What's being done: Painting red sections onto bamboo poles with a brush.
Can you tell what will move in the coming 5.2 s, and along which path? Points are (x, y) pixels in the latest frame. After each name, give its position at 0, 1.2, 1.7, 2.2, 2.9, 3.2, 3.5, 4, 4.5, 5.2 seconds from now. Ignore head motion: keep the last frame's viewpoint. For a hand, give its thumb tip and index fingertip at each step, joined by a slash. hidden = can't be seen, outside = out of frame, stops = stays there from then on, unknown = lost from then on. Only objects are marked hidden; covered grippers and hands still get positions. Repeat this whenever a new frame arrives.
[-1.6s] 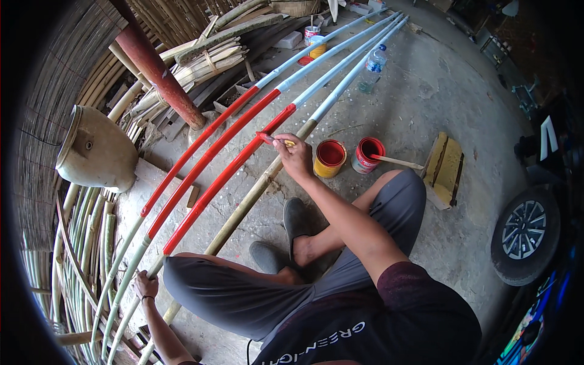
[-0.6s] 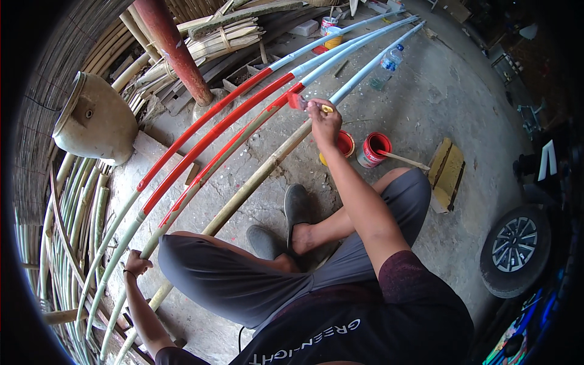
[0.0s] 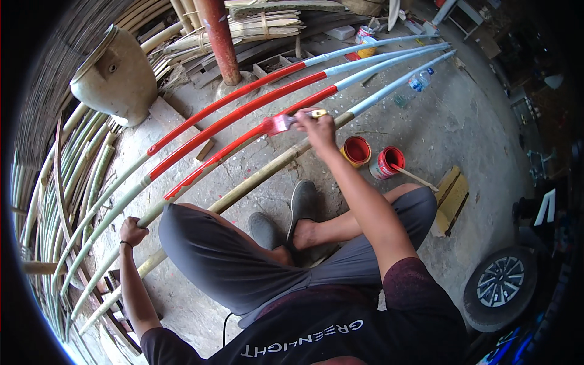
paintbrush with yellow-tipped handle: (290, 120) (315, 110) (236, 158) (187, 197) (179, 195) (239, 149) (197, 191) (220, 179) (214, 189) (267, 143)
right hand: (300, 110)/(299, 111) (318, 108)/(319, 105) (242, 154)/(243, 152) (192, 194)/(193, 191) (183, 192)/(185, 189) (243, 147)/(244, 142) (207, 191)/(206, 185) (229, 187)/(227, 183) (226, 197)/(220, 195) (268, 151)/(269, 145)

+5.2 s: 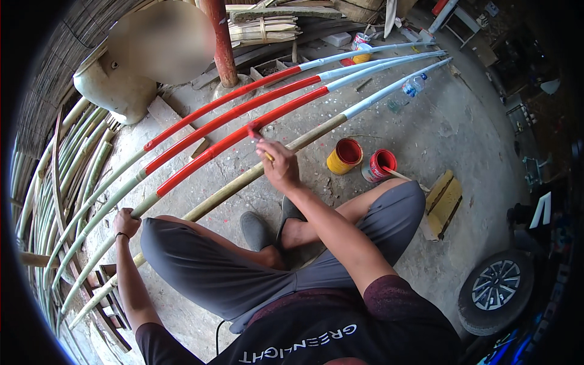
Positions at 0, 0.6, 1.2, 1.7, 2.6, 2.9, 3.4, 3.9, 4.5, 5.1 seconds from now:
paintbrush with yellow-tipped handle: (260, 141) (215, 165) (225, 149) (249, 133) (216, 147) (296, 108) (269, 120) (218, 151) (373, 138) (370, 142)
bamboo pole with red section and blue tip: (234, 138) (236, 143) (236, 146) (227, 148) (253, 132) (235, 145) (233, 146) (257, 130) (241, 139) (240, 137)
left hand: (135, 216)/(134, 215) (135, 218)/(132, 219) (133, 209)/(130, 210) (131, 203)/(128, 208) (139, 213)/(131, 210) (141, 213)/(134, 209) (141, 210)/(135, 207) (139, 211)/(134, 208) (138, 214)/(129, 208) (133, 212)/(125, 207)
right hand: (261, 149)/(261, 143) (214, 169)/(213, 165) (230, 138)/(231, 136) (255, 118)/(256, 120) (216, 139)/(220, 140) (294, 105)/(295, 102) (264, 116)/(265, 113) (220, 137)/(222, 138) (386, 126)/(386, 128) (375, 132)/(376, 135)

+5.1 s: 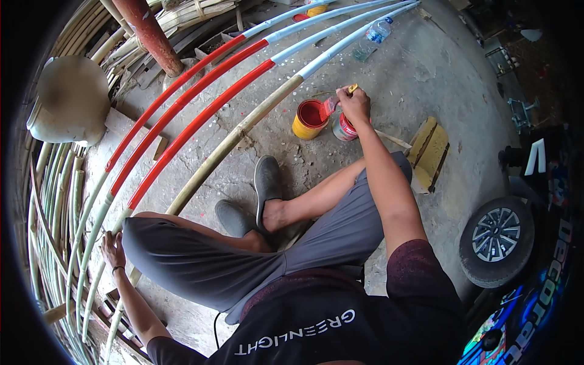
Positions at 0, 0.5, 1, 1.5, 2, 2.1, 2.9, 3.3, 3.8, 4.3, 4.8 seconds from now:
paintbrush with yellow-tipped handle: (336, 99) (320, 107) (317, 105) (324, 107) (326, 105) (330, 104) (271, 92) (261, 102) (251, 115) (251, 116) (267, 97)
yellowish bamboo pole with blue tip: (235, 138) (235, 138) (235, 138) (235, 138) (235, 138) (235, 138) (218, 128) (219, 131) stops
left hand: (116, 232)/(109, 230) (115, 227)/(108, 227) (117, 228)/(108, 228) (117, 223)/(108, 223) (114, 224)/(102, 223) (116, 227)/(103, 224) (129, 232)/(130, 236) stops
right hand: (339, 88)/(342, 90) (318, 101)/(321, 101) (318, 99)/(321, 97) (321, 98)/(325, 98) (332, 92)/(332, 95) (342, 90)/(341, 93) (294, 79)/(291, 79) (262, 98)/(264, 94) (263, 102)/(263, 100) (263, 106)/(264, 104) (270, 90)/(272, 89)

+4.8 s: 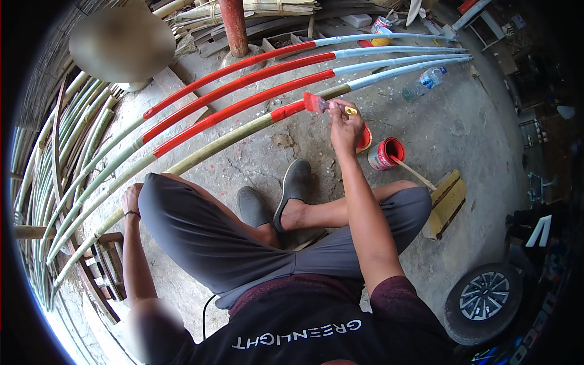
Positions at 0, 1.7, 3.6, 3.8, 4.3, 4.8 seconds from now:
paintbrush with yellow-tipped handle: (327, 106) (275, 131) (293, 114) (345, 106) (364, 131) (367, 134)
yellowish bamboo pole with blue tip: (260, 122) (259, 123) (254, 125) (249, 128) (251, 126) (253, 125)
right hand: (332, 100)/(333, 100) (274, 141)/(276, 136) (295, 106)/(297, 106) (355, 96)/(355, 99) (366, 123)/(368, 124) (370, 123)/(372, 126)

